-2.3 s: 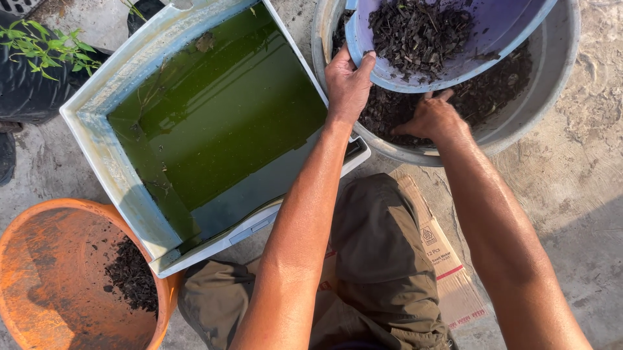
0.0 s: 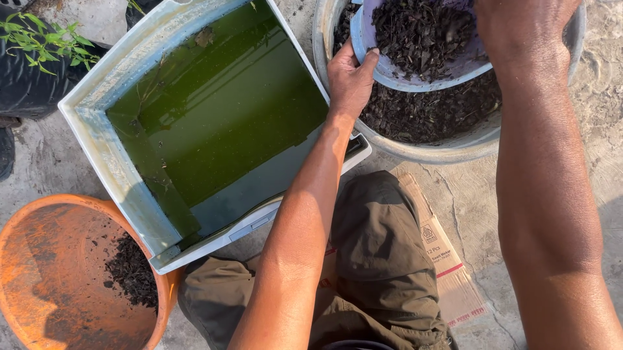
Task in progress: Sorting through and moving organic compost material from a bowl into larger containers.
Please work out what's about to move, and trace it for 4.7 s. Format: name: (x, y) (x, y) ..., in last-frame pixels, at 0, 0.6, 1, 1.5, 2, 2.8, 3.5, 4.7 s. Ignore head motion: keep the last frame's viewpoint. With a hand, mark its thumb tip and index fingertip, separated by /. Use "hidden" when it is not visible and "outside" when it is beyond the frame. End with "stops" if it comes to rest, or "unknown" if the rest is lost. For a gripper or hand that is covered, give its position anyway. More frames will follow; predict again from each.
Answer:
purple plastic bowl with blue rim: (433, 34) (443, 29) (441, 29) (420, 45) (323, 79) (188, 165) (98, 238) (75, 278)
left hand: (376, 53)/(373, 31) (375, 51)/(374, 34) (369, 57)/(368, 42) (349, 88)/(349, 82) (273, 137)/(272, 126) (182, 227)/(180, 216) (118, 294)/(115, 285) (96, 325)/(78, 325)

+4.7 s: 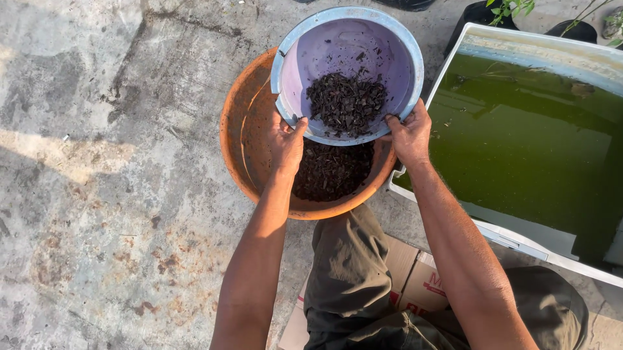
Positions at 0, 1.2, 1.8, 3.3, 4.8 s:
purple plastic bowl with blue rim: (348, 76) (350, 68) (374, 62) (359, 68) (350, 72)
left hand: (306, 120)/(287, 102) (351, 111)/(351, 83) (340, 104)/(340, 81) (332, 130)/(330, 107) (355, 119)/(333, 82)
right hand: (391, 116)/(399, 94) (393, 108)/(397, 91) (405, 104)/(414, 87) (399, 104)/(408, 85) (396, 106)/(404, 84)

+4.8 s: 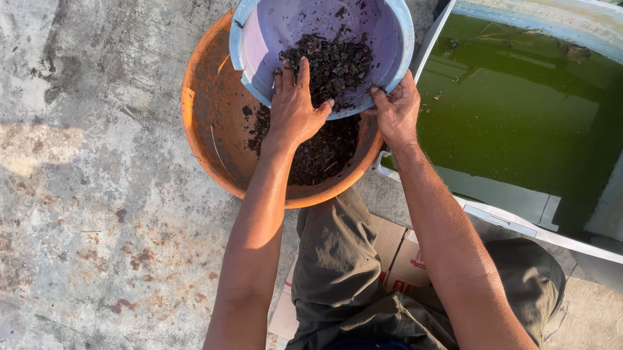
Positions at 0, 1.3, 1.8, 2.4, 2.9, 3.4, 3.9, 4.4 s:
left hand: (331, 102)/(303, 59) (299, 117)/(313, 99) (312, 114)/(311, 95) (302, 122)/(304, 105) (313, 114)/(304, 75) (351, 92)/(313, 50) (332, 89)/(327, 73) (312, 115)/(321, 100)

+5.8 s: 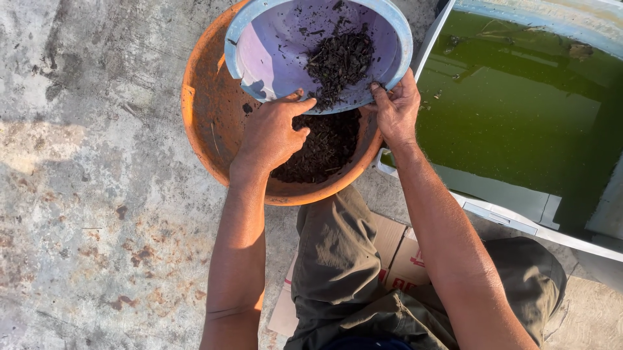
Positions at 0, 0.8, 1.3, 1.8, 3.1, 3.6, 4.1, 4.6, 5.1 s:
purple plastic bowl with blue rim: (318, 51) (307, 55) (310, 54) (322, 47) (326, 47) (320, 52) (312, 58) (309, 62) (319, 53)
left hand: (309, 130)/(313, 97) (358, 81)/(339, 42) (332, 67)/(325, 49) (313, 99)/(329, 83) (314, 112)/(305, 112) (315, 100)/(297, 61) (354, 91)/(320, 70) (350, 89)/(345, 67) (319, 104)/(325, 88)
right hand: (376, 84)/(387, 57) (368, 86)/(375, 64) (370, 85)/(377, 62) (377, 84)/(387, 57) (380, 82)/(396, 54) (376, 83)/(388, 57) (370, 85)/(379, 59) (369, 87)/(376, 66) (376, 84)/(387, 56)

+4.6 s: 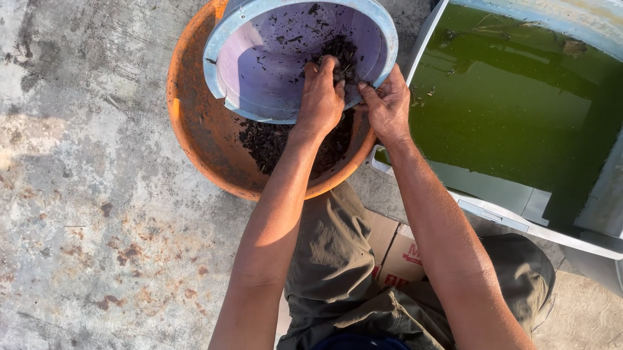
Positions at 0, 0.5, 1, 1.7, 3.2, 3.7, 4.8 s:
purple plastic bowl with blue rim: (301, 55) (310, 46) (310, 46) (314, 46) (297, 60) (301, 58) (318, 44)
left hand: (342, 85)/(338, 61) (311, 101)/(318, 84) (312, 111)/(312, 99) (310, 127)/(311, 109) (351, 70)/(332, 46) (334, 104)/(346, 67) (301, 111)/(313, 96)
right hand: (362, 83)/(369, 61) (369, 79)/(381, 51) (369, 81)/(384, 50) (372, 80)/(385, 53) (359, 84)/(365, 59) (360, 86)/(365, 64) (374, 77)/(385, 54)

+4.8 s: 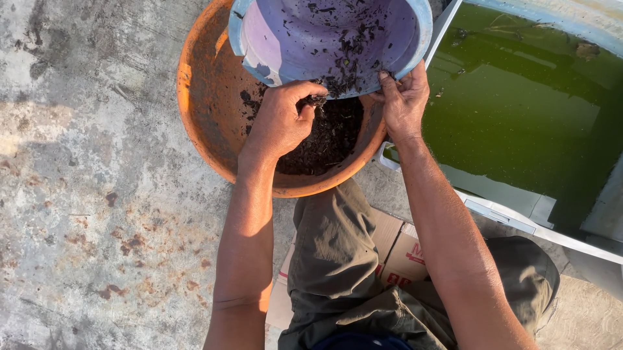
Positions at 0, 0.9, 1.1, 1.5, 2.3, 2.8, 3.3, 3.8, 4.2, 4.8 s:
purple plastic bowl with blue rim: (330, 39) (329, 41) (329, 41) (322, 44) (326, 41) (326, 42) (318, 52) (311, 52) (307, 54) (314, 51)
left hand: (312, 105)/(324, 90) (303, 117)/(321, 93) (317, 105)/(306, 71) (345, 109)/(341, 72) (334, 116)/(337, 96) (321, 114)/(319, 98) (327, 40)/(283, 14) (355, 71)/(351, 40) (369, 56)/(358, 17) (323, 73)/(297, 45)
right hand: (385, 74)/(397, 51) (386, 74)/(403, 48) (385, 75)/(402, 48) (380, 75)/(392, 51) (384, 74)/(396, 52) (383, 76)/(391, 59) (375, 80)/(380, 59) (373, 80)/(378, 61) (369, 84)/(373, 63) (375, 81)/(379, 64)

